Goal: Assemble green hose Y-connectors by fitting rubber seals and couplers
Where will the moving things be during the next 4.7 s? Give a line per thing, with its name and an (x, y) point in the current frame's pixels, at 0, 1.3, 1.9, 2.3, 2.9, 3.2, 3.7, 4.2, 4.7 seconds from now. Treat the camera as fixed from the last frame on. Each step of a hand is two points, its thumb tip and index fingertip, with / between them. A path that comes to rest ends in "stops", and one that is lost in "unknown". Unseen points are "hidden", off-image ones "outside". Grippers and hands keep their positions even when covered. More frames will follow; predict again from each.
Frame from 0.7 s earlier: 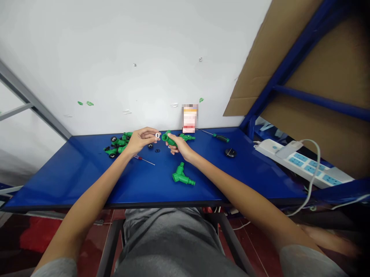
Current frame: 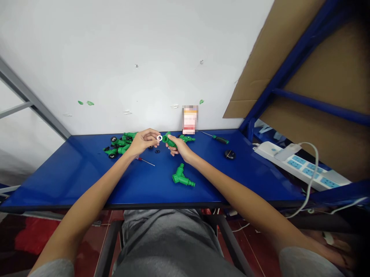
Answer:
white seal washer: (160, 138) (163, 140) (164, 140) (164, 143) (167, 141) (170, 143) (168, 146) hidden hidden
left hand: (161, 142)/(160, 136) (164, 139)/(164, 138) (167, 142)/(163, 139) (167, 145)/(162, 140) (167, 140)/(165, 139) (171, 144)/(167, 142) (172, 145)/(165, 143) (168, 149)/(161, 144) (168, 148)/(163, 144)

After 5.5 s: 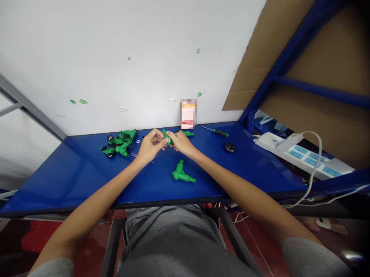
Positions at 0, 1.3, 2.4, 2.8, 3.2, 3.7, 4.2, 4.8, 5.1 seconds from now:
green hose Y-connector: (167, 138) (169, 142) (167, 132) (169, 133) (169, 133) (168, 133) (174, 129) (175, 129) (171, 130)
black threaded coupler: hidden hidden (158, 131) (159, 134) (160, 134) (144, 138) stops
left hand: (171, 141)/(162, 140) (155, 137)/(155, 137) (160, 138)/(158, 131) (162, 141)/(160, 132) (161, 136)/(160, 134) (156, 129)/(155, 130) (161, 145)/(166, 141) (168, 143)/(172, 140) (165, 143)/(166, 141)
right hand: (165, 131)/(171, 147) (164, 134)/(171, 148) (164, 131)/(164, 135) (163, 132)/(164, 137) (163, 132)/(164, 136) (162, 132)/(164, 136) (166, 127)/(171, 132) (167, 132)/(173, 131) (163, 134)/(168, 132)

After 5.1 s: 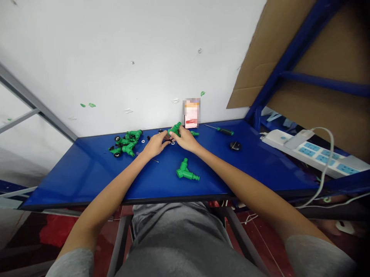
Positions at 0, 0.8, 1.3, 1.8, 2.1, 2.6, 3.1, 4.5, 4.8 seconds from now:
left hand: (170, 143)/(170, 140) (167, 137)/(164, 131) (169, 138)/(166, 132) (170, 138)/(169, 132) (169, 135)/(169, 132) (169, 136)/(168, 129) (169, 137)/(167, 130) (167, 135)/(166, 129) (166, 133)/(165, 131)
right hand: (167, 133)/(172, 132) (174, 124)/(175, 129) (169, 131)/(171, 134) stops

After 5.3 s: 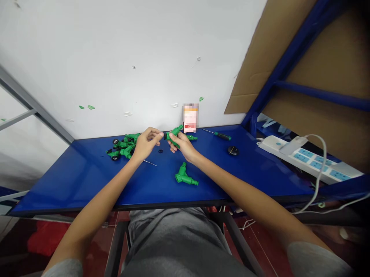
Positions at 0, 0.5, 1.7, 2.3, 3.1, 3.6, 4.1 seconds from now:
left hand: (163, 134)/(160, 137) (167, 139)/(164, 135) (167, 145)/(167, 139) (167, 147)/(165, 141) (167, 145)/(166, 148) (168, 142)/(165, 149) (166, 147)/(166, 139)

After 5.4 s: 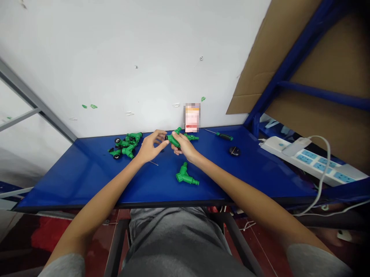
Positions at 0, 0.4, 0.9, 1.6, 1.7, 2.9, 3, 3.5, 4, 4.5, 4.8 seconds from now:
green hose Y-connector: (173, 138) (175, 137) (174, 139) (166, 136) (165, 135) (177, 138) (177, 138) (175, 140) (177, 137) stops
black threaded coupler: (166, 138) (167, 138) (167, 141) (158, 139) hidden hidden hidden hidden hidden hidden hidden
black rubber O-ring: hidden hidden hidden hidden hidden (160, 141) (160, 138) (163, 136) stops
left hand: (169, 142)/(167, 136) (171, 143)/(167, 141) (168, 146)/(167, 140) (163, 143)/(162, 137) (166, 144)/(162, 137) (160, 143)/(160, 143) (161, 138)/(160, 138) (166, 136)/(163, 135) stops
right hand: (170, 130)/(172, 139) (166, 135)/(174, 143) (167, 134)/(177, 147) (162, 141)/(168, 142) (163, 140)/(169, 140) (179, 122)/(178, 135) (180, 122)/(178, 134) (177, 125)/(174, 136) (182, 122)/(178, 133) stops

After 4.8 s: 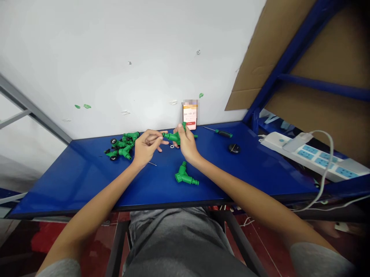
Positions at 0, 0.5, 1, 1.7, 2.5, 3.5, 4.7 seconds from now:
green hose Y-connector: (176, 137) (175, 136) (175, 136) (182, 122) (170, 136) (169, 138) (169, 140)
black threaded coupler: hidden hidden hidden (190, 128) (179, 140) (178, 142) (176, 145)
black rubber O-ring: (160, 151) (160, 151) (160, 151) (160, 150) (158, 134) (160, 135) (161, 136)
left hand: (164, 137)/(160, 137) (165, 138)/(164, 135) (165, 141)/(163, 137) (160, 151)/(163, 149) (158, 134)/(157, 134) (161, 138)/(161, 136) (161, 138)/(160, 136)
right hand: (179, 121)/(176, 132) (178, 124)/(177, 132) (174, 127)/(175, 133) (176, 125)/(178, 122) (166, 140)/(165, 135) (165, 141)/(164, 136) (165, 143)/(163, 137)

